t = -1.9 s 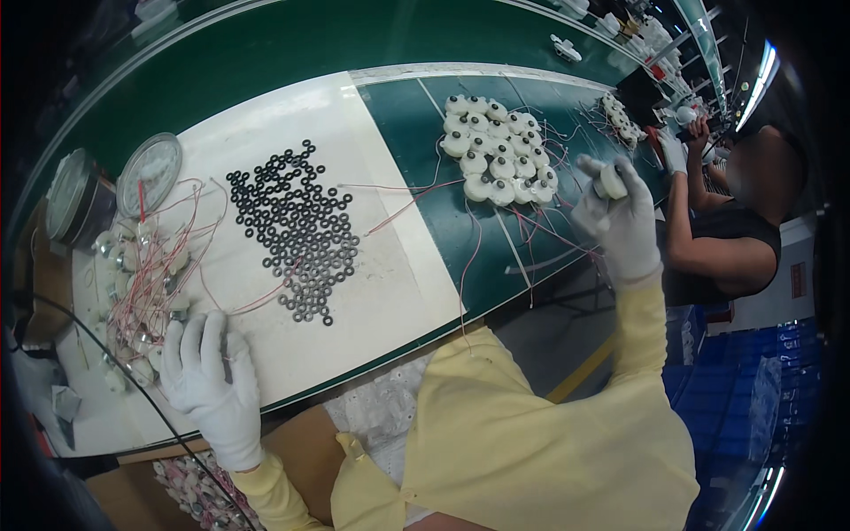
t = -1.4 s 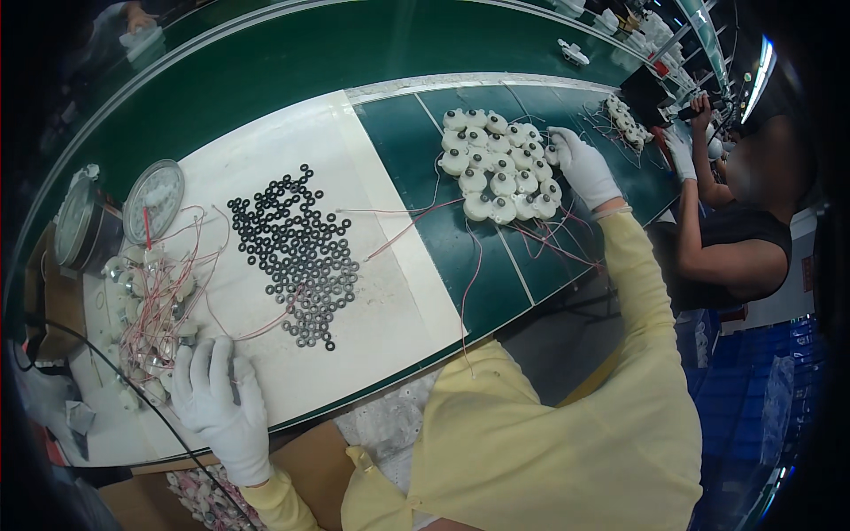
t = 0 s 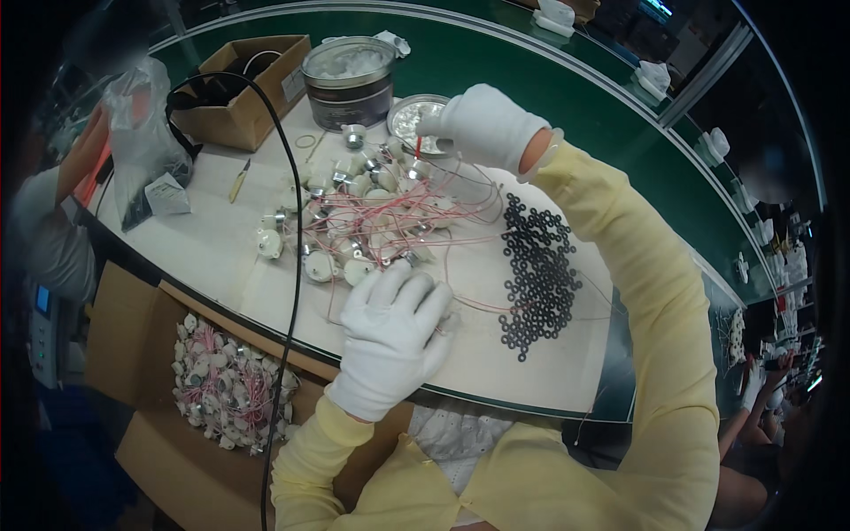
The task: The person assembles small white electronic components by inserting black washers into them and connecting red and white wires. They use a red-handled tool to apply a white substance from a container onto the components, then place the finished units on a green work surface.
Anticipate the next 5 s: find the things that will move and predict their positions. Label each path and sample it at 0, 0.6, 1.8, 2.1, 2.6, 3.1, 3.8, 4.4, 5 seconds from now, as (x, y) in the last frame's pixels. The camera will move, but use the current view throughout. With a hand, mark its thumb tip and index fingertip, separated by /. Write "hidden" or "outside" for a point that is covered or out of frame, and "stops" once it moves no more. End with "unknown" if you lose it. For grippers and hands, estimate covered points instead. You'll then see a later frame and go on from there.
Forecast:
red-handled brush: (418, 139) (421, 122) (444, 80) (439, 84) (455, 92) (472, 95) (476, 101) (501, 87) (492, 98)
right hand: (441, 146)/(425, 132) (431, 150)/(427, 145) (429, 67)/(438, 67) (428, 72)/(438, 71) (449, 78)/(459, 84) (463, 76)/(475, 89) (465, 82)/(479, 99) (511, 59)/(502, 77) (498, 69)/(492, 90)

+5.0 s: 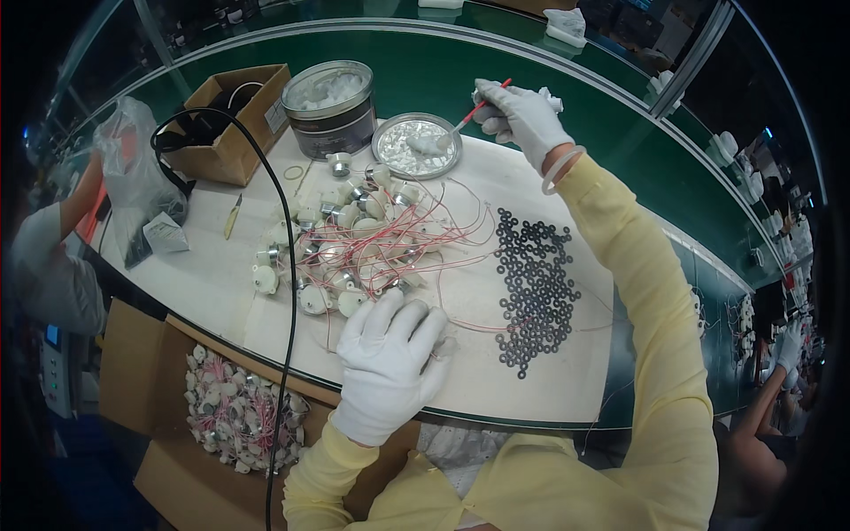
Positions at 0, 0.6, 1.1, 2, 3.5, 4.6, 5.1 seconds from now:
red-handled brush: (475, 110) (467, 118) (479, 121) (714, 275) (690, 259) (694, 260) (697, 263)
right hand: (479, 80)/(476, 101) (459, 98)/(466, 119) (476, 98)/(476, 117) (734, 265)/(721, 259) (705, 251)/(695, 245) (713, 249)/(700, 245) (713, 255)/(701, 251)

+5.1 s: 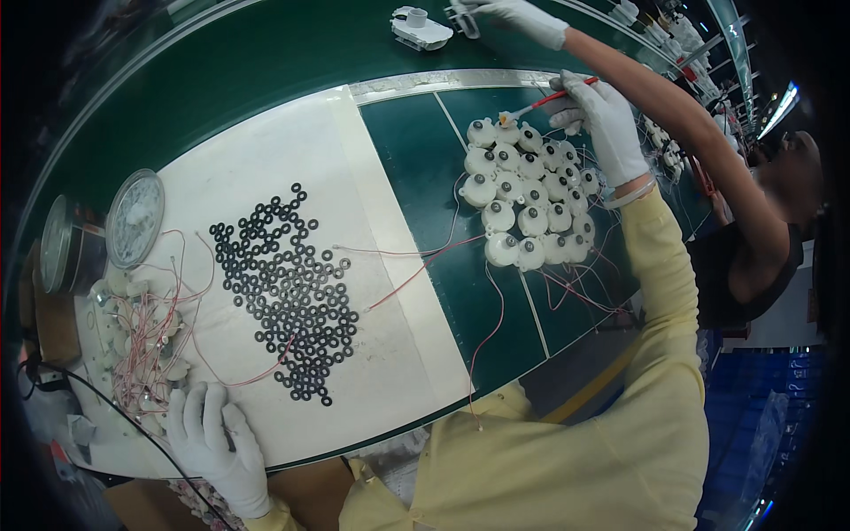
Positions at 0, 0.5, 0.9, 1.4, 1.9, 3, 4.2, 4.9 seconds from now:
red-handled brush: (549, 98) (556, 101) (557, 105) (554, 106) (522, 94) (554, 104) (567, 122) (565, 124)
right hand: (568, 78)/(549, 82) (576, 82)/(557, 86) (576, 86)/(559, 88) (574, 87)/(557, 90) (539, 71)/(521, 78) (576, 84)/(554, 90) (590, 105)/(570, 106) (591, 108)/(572, 105)

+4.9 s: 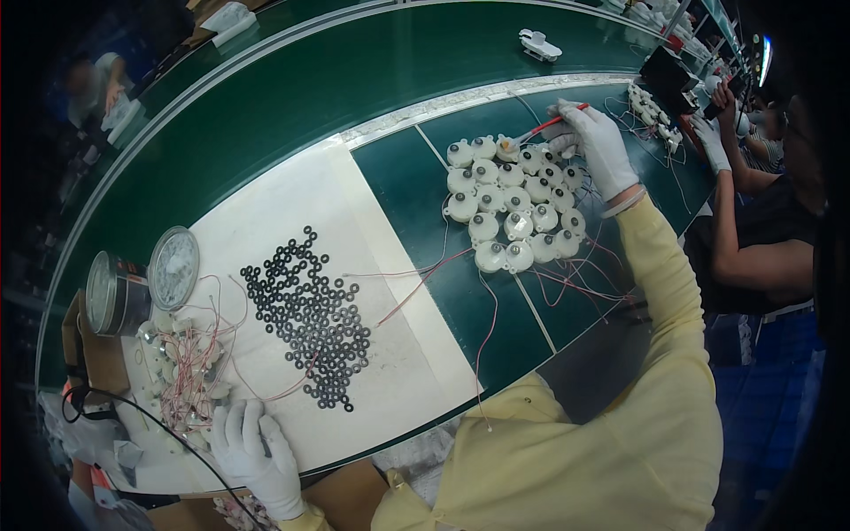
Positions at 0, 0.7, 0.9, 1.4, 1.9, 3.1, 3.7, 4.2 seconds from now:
red-handled brush: (545, 126) (521, 137) (521, 139) (513, 135) (522, 136) (546, 141) (558, 135) (564, 131)
right hand: (564, 104)/(549, 105) (535, 110)/(521, 121) (533, 113)/(521, 126) (526, 107)/(510, 118) (535, 111)/(519, 121) (560, 121)/(546, 122) (578, 114)/(561, 111) (585, 111)/(566, 113)

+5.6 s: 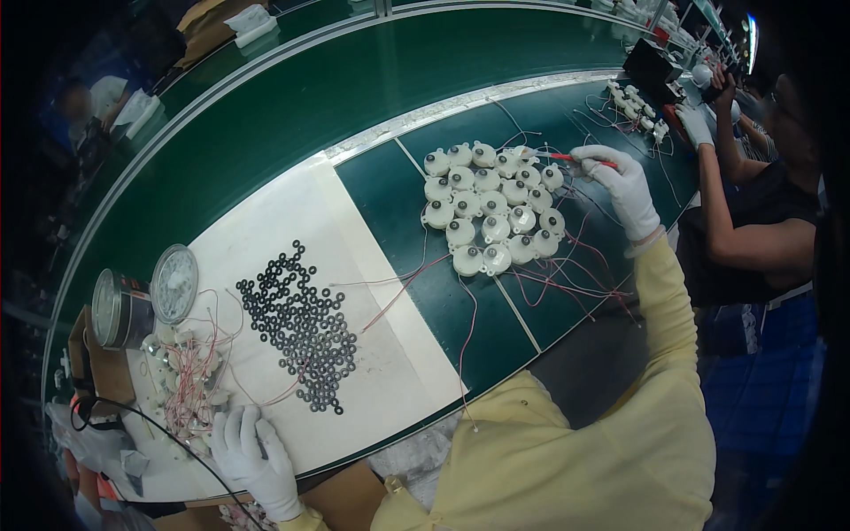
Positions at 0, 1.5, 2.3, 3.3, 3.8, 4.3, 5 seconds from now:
red-handled brush: (563, 157) (563, 157) (568, 158) (570, 171) (570, 171) (560, 179) (561, 181)
right hand: (585, 163)/(569, 153) (588, 167)/(570, 156) (591, 161)/(575, 152) (595, 168)/(576, 164) (598, 167)/(579, 162) (587, 177)/(568, 171) (588, 179)/(568, 173)

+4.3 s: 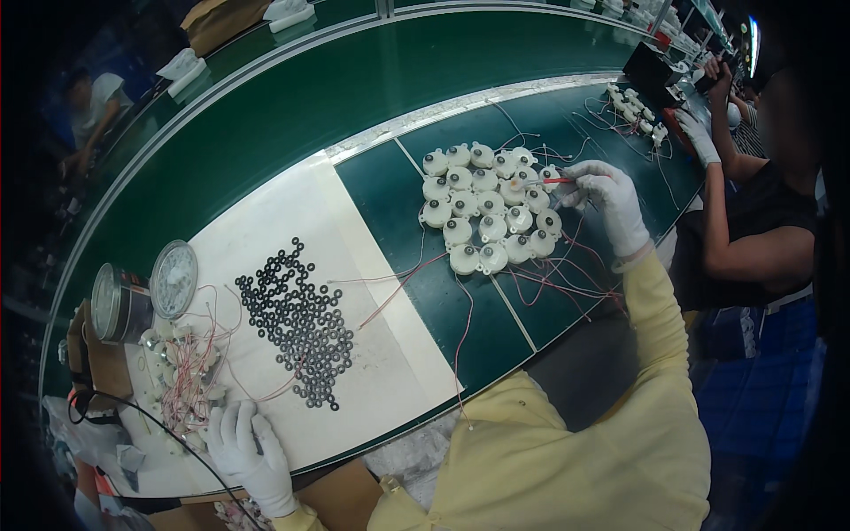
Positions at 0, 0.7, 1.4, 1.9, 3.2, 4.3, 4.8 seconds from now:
red-handled brush: (558, 181) (559, 183) (561, 184) (556, 185) (474, 195) (505, 190) (515, 197)
right hand: (584, 179)/(566, 172) (585, 181)/(566, 175) (590, 195)/(570, 185) (594, 195)/(568, 190) (526, 200)/(491, 197) (554, 197)/(520, 191) (561, 202)/(531, 197)

